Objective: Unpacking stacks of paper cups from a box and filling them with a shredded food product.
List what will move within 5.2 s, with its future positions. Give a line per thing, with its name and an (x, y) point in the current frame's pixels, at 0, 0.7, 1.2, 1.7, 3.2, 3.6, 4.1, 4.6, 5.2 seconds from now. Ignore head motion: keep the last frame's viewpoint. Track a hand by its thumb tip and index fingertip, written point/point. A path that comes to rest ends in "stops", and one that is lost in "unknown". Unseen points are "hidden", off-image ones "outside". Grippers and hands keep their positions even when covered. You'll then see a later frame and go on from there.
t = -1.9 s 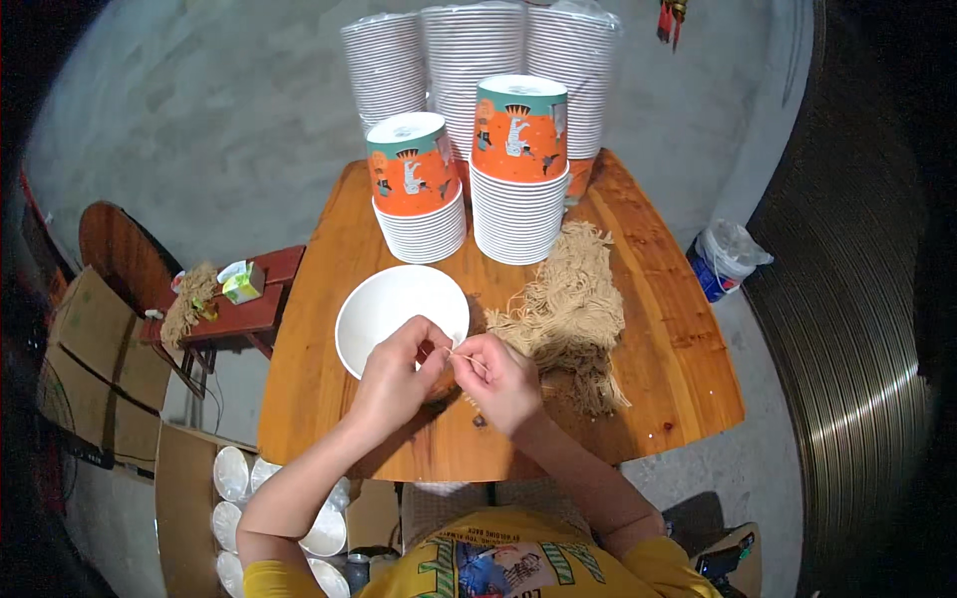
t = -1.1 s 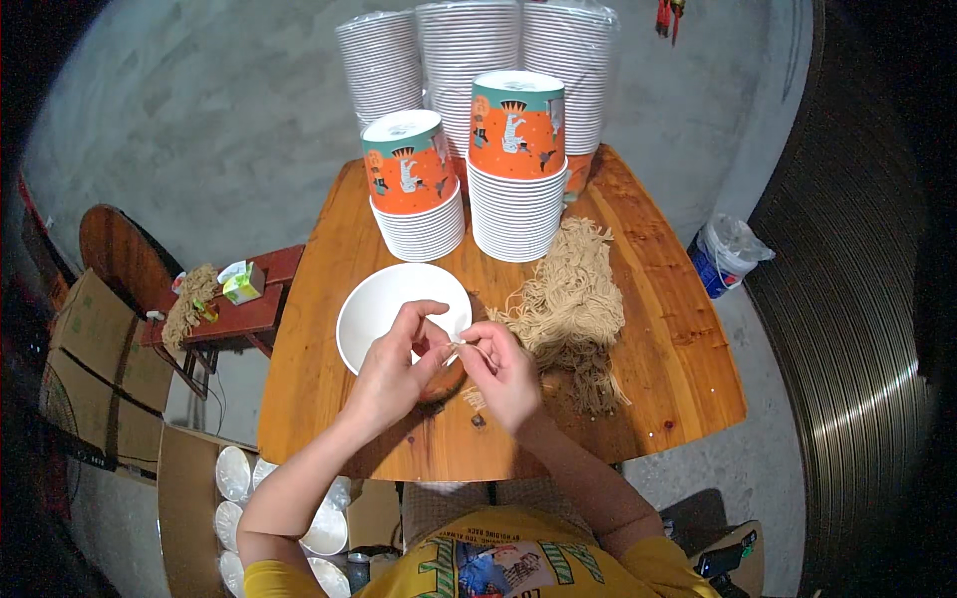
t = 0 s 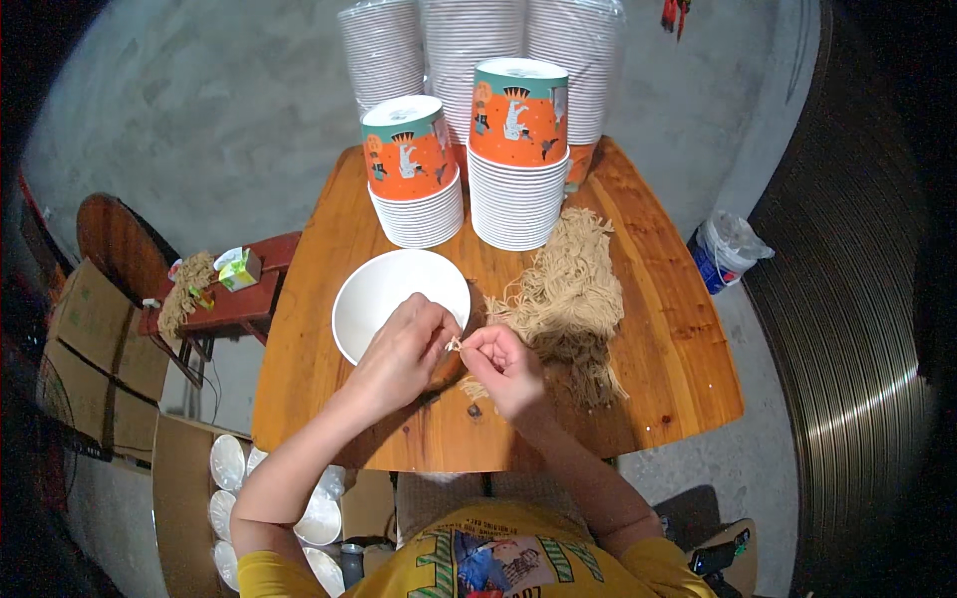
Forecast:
orange printed paper cup with white interior: (401, 311) (399, 313) (405, 311) (402, 304) (402, 304) (402, 304) (402, 304) (407, 297) (414, 294)
strand of tan twine: (455, 345) (464, 352) (455, 352) (449, 373) (453, 368) (455, 374) (455, 373) (446, 372) (447, 384)
left hand: (448, 337)/(445, 331) (450, 336)/(449, 334) (441, 337)/(444, 332) (388, 359)/(385, 352) (442, 364)/(445, 363) (441, 364)/(448, 363) (439, 364)/(445, 363) (426, 358)/(431, 358) (422, 360)/(440, 362)
right hand: (465, 353)/(468, 349) (473, 341)/(465, 345) (454, 366)/(463, 364) (447, 389)/(449, 393) (466, 373)/(464, 379) (470, 386)/(465, 390) (475, 375)/(472, 372) (450, 391)/(457, 391) (460, 401)/(465, 399)

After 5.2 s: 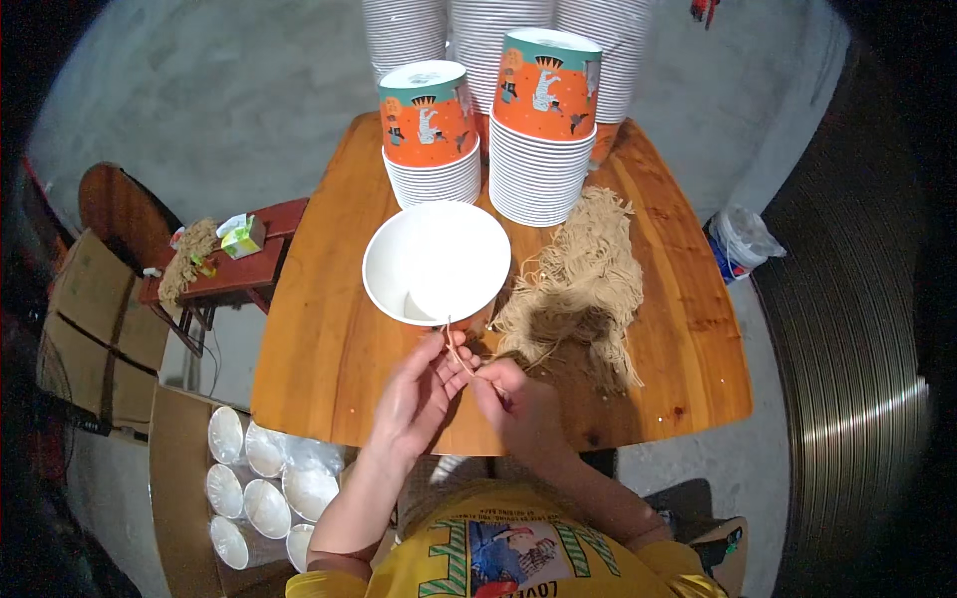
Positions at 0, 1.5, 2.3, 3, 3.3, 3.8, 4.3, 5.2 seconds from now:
orange printed paper cup with white interior: (437, 266) (436, 265) (436, 261) (386, 317) (379, 317) (379, 317) (379, 317) (370, 313)
strand of tan twine: (462, 363) (443, 384) (506, 422) (470, 295) (464, 298) (472, 317) (455, 352) (428, 279)
left hand: (436, 337)/(455, 340) (427, 321)/(440, 323) (517, 336)/(509, 282) (330, 305)/(326, 313) (423, 394)/(415, 364) (474, 413)/(470, 408) (458, 422)/(457, 409) (349, 332)/(363, 316)
right hand: (475, 383)/(481, 381) (454, 420)/(464, 419) (508, 531)/(484, 527) (541, 297)/(541, 324) (502, 312)/(497, 333) (502, 350)/(483, 359) (469, 424)/(462, 401) (425, 361)/(426, 352)

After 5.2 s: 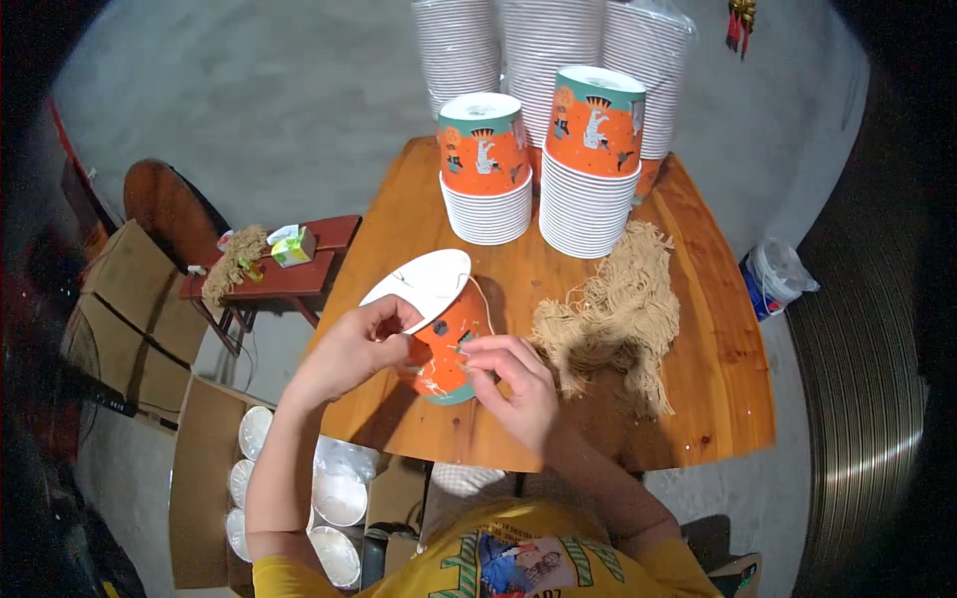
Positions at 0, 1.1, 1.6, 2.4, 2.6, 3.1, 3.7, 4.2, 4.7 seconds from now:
orange printed paper cup with white interior: (428, 326) (436, 327) (439, 324) (440, 320) (438, 316) (438, 319) (441, 321) (445, 317) (448, 315)
strand of tan twine: (483, 299) (493, 300) (496, 297) (496, 295) (493, 291) (496, 296) (503, 291) (512, 299) (516, 297)
left hand: (406, 343)/(419, 328) (436, 355)/(446, 341) (449, 367)/(470, 324) (472, 358)/(468, 345) (467, 348)/(466, 344) (459, 350)/(454, 335) (466, 355)/(471, 328) (489, 341)/(490, 344) (496, 339)/(496, 342)
right hand: (475, 375)/(476, 366) (484, 369)/(487, 365) (482, 359)/(488, 362) (487, 362)/(482, 366) (483, 353)/(478, 357) (486, 350)/(489, 346) (485, 350)/(494, 343) (500, 355)/(509, 350) (509, 350)/(512, 347)

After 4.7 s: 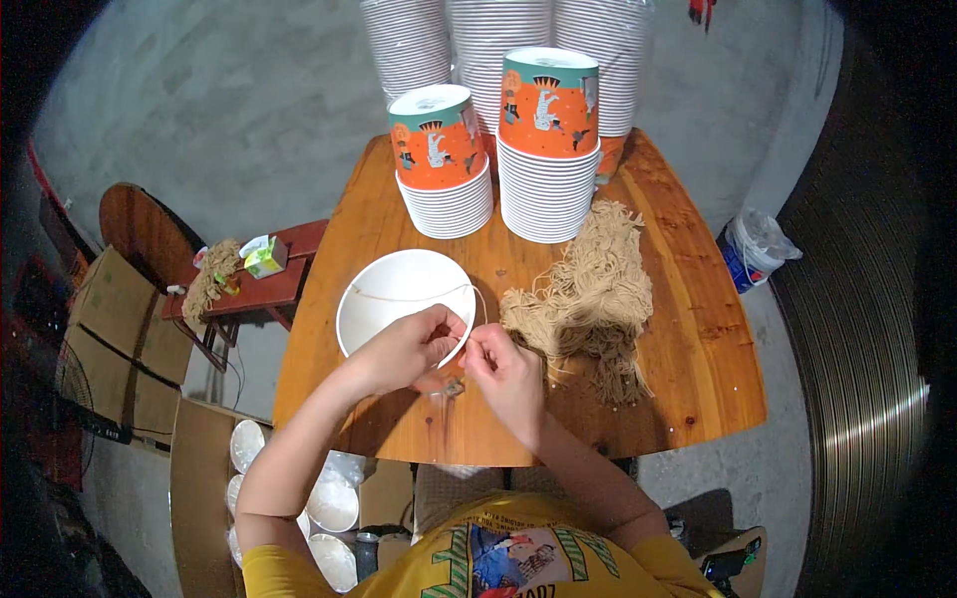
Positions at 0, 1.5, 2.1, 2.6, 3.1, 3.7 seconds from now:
strand of tan twine: (476, 290) (458, 309) (453, 289) (473, 296) (471, 334) (479, 321)
left hand: (458, 335)/(459, 338) (458, 322)/(460, 321) (473, 329)/(477, 332) (472, 322)/(479, 325) (481, 325)/(488, 322) (472, 326)/(468, 316)
right hand: (473, 345)/(476, 342) (467, 315)/(466, 315) (472, 291)/(467, 289) (492, 339)/(497, 325) (478, 348)/(483, 338) (487, 333)/(492, 324)

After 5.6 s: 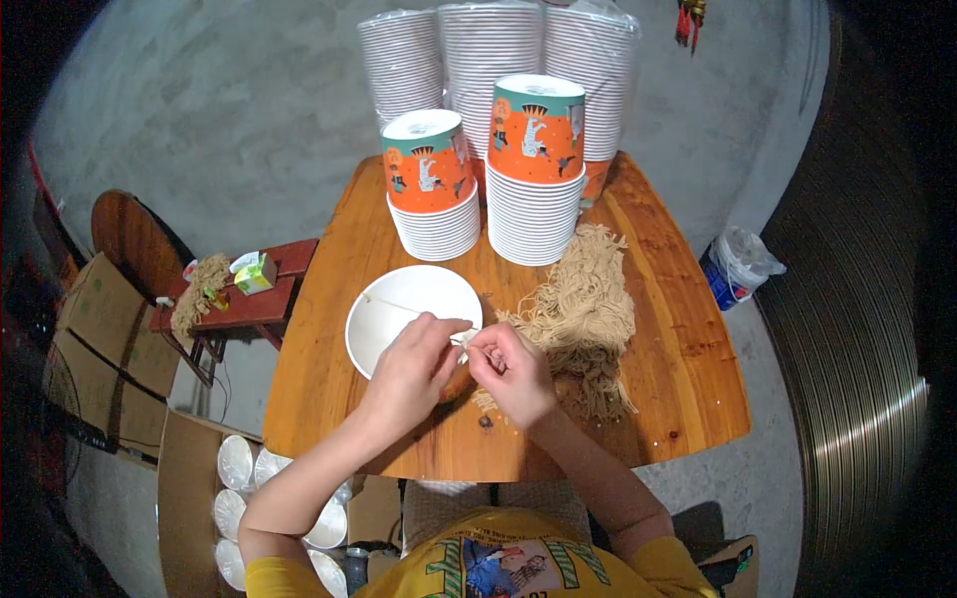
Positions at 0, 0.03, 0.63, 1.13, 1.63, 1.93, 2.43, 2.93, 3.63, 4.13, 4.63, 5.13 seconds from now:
strand of tan twine: (461, 339) (461, 339) (466, 333) (464, 333) (464, 327) (462, 328) (468, 342) (470, 344) (476, 349) (475, 348) (475, 346) (481, 352)
left hand: (454, 349)/(460, 330) (457, 350)/(462, 334) (457, 346)/(451, 338) (458, 343)/(449, 321) (460, 338)/(448, 316) (461, 346)/(453, 317) (463, 350)/(458, 320) (464, 345)/(458, 321) (465, 349)/(461, 343) (465, 345)/(457, 341) (448, 380)/(451, 359) (380, 384)/(368, 372)
right hand: (474, 350)/(481, 345) (474, 350)/(480, 345) (473, 356)/(479, 346) (475, 344)/(475, 336) (477, 352)/(480, 342) (478, 355)/(478, 345) (478, 342)/(476, 353) (478, 345)/(478, 346) (483, 368)/(488, 366) (484, 381)/(489, 376) (481, 390)/(486, 379) (483, 397)/(481, 389)

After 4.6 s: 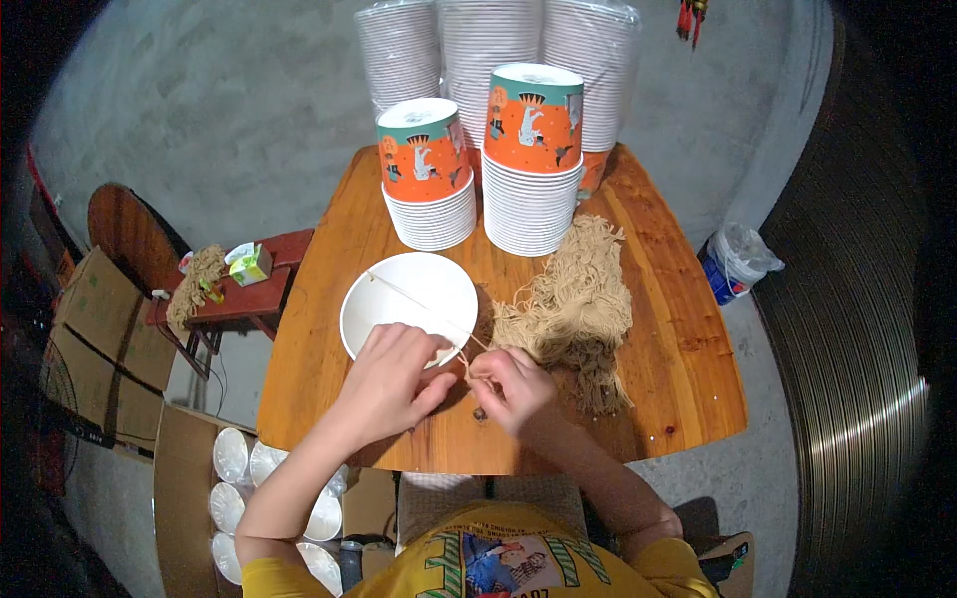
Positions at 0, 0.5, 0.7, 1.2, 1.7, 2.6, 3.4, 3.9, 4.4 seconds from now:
orange printed paper cup with white interior: (410, 315) (419, 311) (424, 307) (426, 306) (426, 303) (426, 304) (401, 321) (366, 303) (353, 290)
strand of tan twine: (468, 338) (475, 344) (473, 348) (462, 345) (452, 354) (475, 288) (480, 303) (420, 328) (403, 301)
left hand: (441, 372)/(443, 351) (372, 376)/(360, 364) (420, 386)/(430, 379) (415, 368)/(433, 368) (406, 360)/(422, 365) (380, 349)/(369, 299) (326, 328)/(309, 275) (354, 355)/(321, 267) (350, 313)/(333, 259)
right hand: (475, 382)/(479, 371) (476, 389)/(474, 381) (459, 397)/(459, 392) (457, 405)/(454, 398) (458, 423)/(445, 410) (488, 333)/(477, 312) (477, 315)/(475, 317) (426, 295)/(434, 305) (418, 259)/(413, 258)

